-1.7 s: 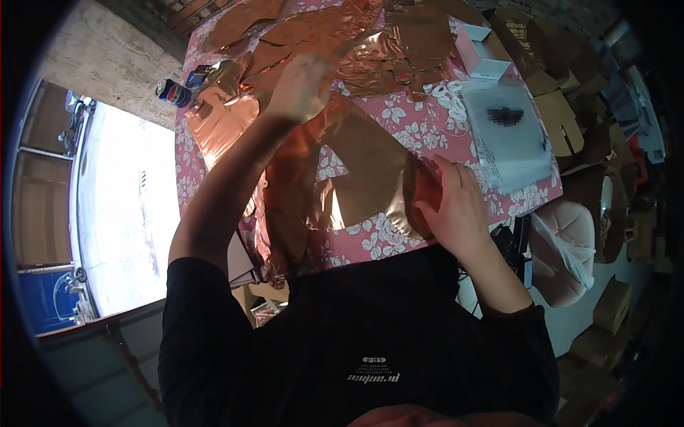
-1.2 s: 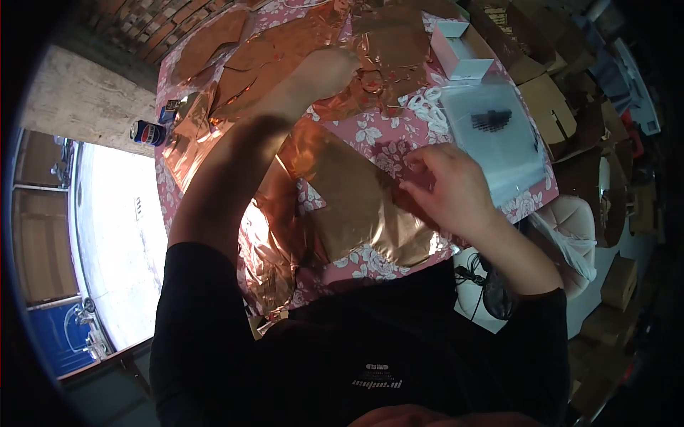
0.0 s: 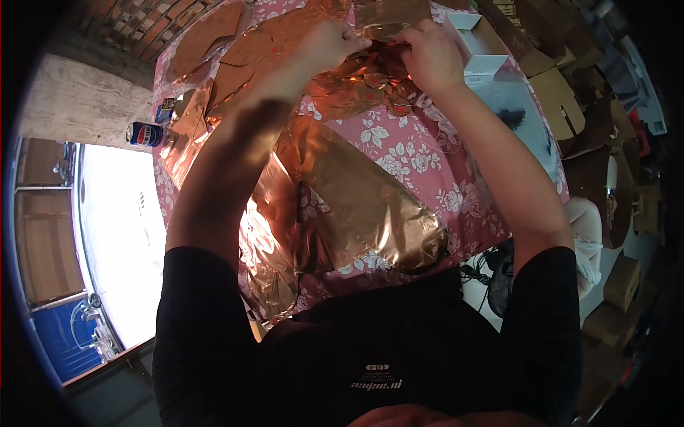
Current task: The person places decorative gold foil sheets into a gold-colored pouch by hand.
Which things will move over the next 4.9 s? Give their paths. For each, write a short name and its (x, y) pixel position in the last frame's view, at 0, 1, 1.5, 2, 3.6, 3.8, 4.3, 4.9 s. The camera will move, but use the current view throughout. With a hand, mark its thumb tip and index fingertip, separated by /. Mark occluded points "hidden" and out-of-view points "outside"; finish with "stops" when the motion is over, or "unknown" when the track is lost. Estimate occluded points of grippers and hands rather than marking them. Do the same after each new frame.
gold foil cut-out sheet: (379, 59) (385, 61) (387, 57) (386, 35) hidden outside (142, 203) (226, 307)
left hand: (368, 48)/(347, 47) (377, 59)/(377, 39) (375, 55)/(369, 45) (365, 19)/(355, 19) unknown
right hand: (411, 47)/(404, 37) (407, 49)/(407, 44) (411, 51)/(408, 44) (391, 73)/(397, 53) unknown

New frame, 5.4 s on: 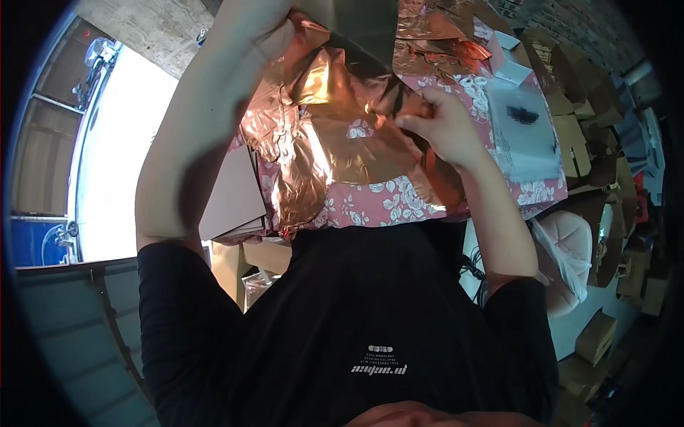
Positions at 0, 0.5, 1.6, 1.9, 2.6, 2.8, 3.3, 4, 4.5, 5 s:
gold foil cut-out sheet: (353, 59) (383, 149) (377, 141) (370, 144) (383, 134) (378, 130) (381, 119) (401, 134) stops
left hand: outside (346, 95)/(337, 94) (337, 99)/(331, 93) (331, 108)/(323, 103) (351, 83)/(342, 79) (351, 81)/(345, 77) (346, 62)/(343, 64) (361, 85)/(354, 85) (372, 84)/(359, 72) (371, 84)/(354, 72)
right hand: (401, 124)/(402, 102) (427, 191)/(430, 177) (412, 113)/(428, 98) (393, 102)/(403, 92) (420, 101)/(440, 87) (413, 141)/(428, 111) (415, 172)/(429, 128) (437, 179)/(444, 162) (445, 179)/(451, 160) (451, 175)/(458, 151)

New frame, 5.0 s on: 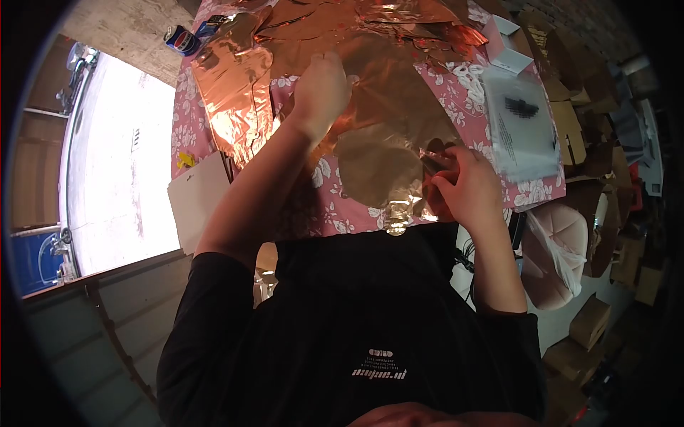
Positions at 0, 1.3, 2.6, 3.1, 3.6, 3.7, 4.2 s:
gold foil cut-out sheet: (387, 133) (370, 98) (370, 98) (370, 98) (370, 98) (370, 98) hidden
gold foil rounded sheet: (235, 91) (218, 111) hidden (131, 21) (118, 79) (124, 94) (345, 157)
left hand: (352, 76)/(332, 63) (223, 111)/(228, 110) unknown
right hand: (443, 178)/(451, 151) (240, 96)/(237, 86) unknown

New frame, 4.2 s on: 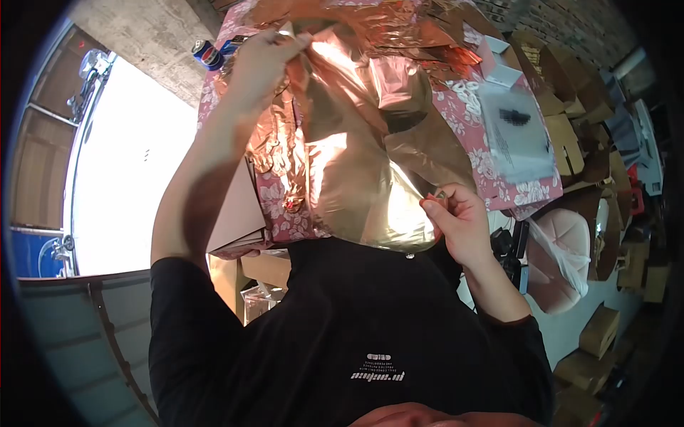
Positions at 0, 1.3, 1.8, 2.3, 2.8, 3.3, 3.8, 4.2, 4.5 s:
gold foil A-shaped sheet: hidden (370, 117) (370, 117) (370, 117) (370, 117) (365, 152) stops
gold foil rounded sheet: (369, 144) (409, 144) (410, 143) (414, 144) (415, 144) (410, 156) (395, 149) stops
left hand: (305, 38)/(304, 45) (367, 72)/(354, 61) (366, 72)/(353, 58) (393, 107)/(386, 64) (397, 148)/(396, 94) unknown
right hand: (426, 202)/(430, 203) (450, 197)/(458, 186) (448, 194)/(458, 185) (446, 194)/(459, 184) (454, 181)/(471, 165) (449, 163)/(460, 153) (419, 149)/(417, 141) (414, 182)/(404, 157) (418, 154)/(413, 127)

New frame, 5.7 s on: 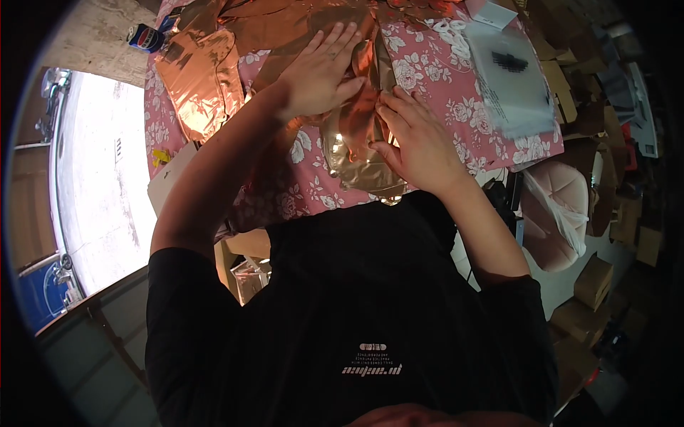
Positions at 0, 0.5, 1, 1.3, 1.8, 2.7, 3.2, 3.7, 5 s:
gold foil A-shaped sheet: (321, 117) (321, 117) (321, 117) (321, 117) (321, 117) (289, 97) (287, 100) (286, 102) (320, 109)
left hand: (358, 80)/(355, 31) (370, 88)/(391, 57) (358, 83)/(376, 51) (358, 76)/(374, 43) (250, 124)/(232, 119) (241, 116)/(228, 118) (266, 152)/(247, 127) (272, 160)/(261, 141) (268, 101)/(256, 87)

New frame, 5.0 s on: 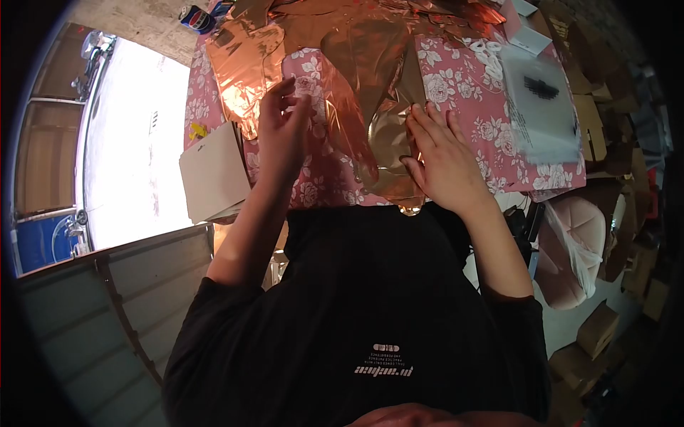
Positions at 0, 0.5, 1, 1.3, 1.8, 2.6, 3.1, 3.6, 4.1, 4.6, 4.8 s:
gold foil A-shaped sheet: (353, 107) (377, 103) (384, 105) (387, 108) (389, 110) (391, 114) stops
left hand: (307, 94)/(297, 79) (383, 124)/(377, 90) (393, 122)/(369, 81) (397, 123)/(376, 80) (403, 121)/(381, 77) (358, 123)/(355, 83) (376, 121)/(375, 82) stops
right hand: (410, 157)/(414, 117) (415, 157)/(414, 121) (421, 163)/(419, 126) (417, 170)/(417, 123) (438, 153)/(424, 114) (432, 132)/(442, 120) (439, 133)/(454, 120) (419, 141)/(432, 122) (400, 127)/(423, 101) (416, 128)/(425, 118) (407, 149)/(414, 137)

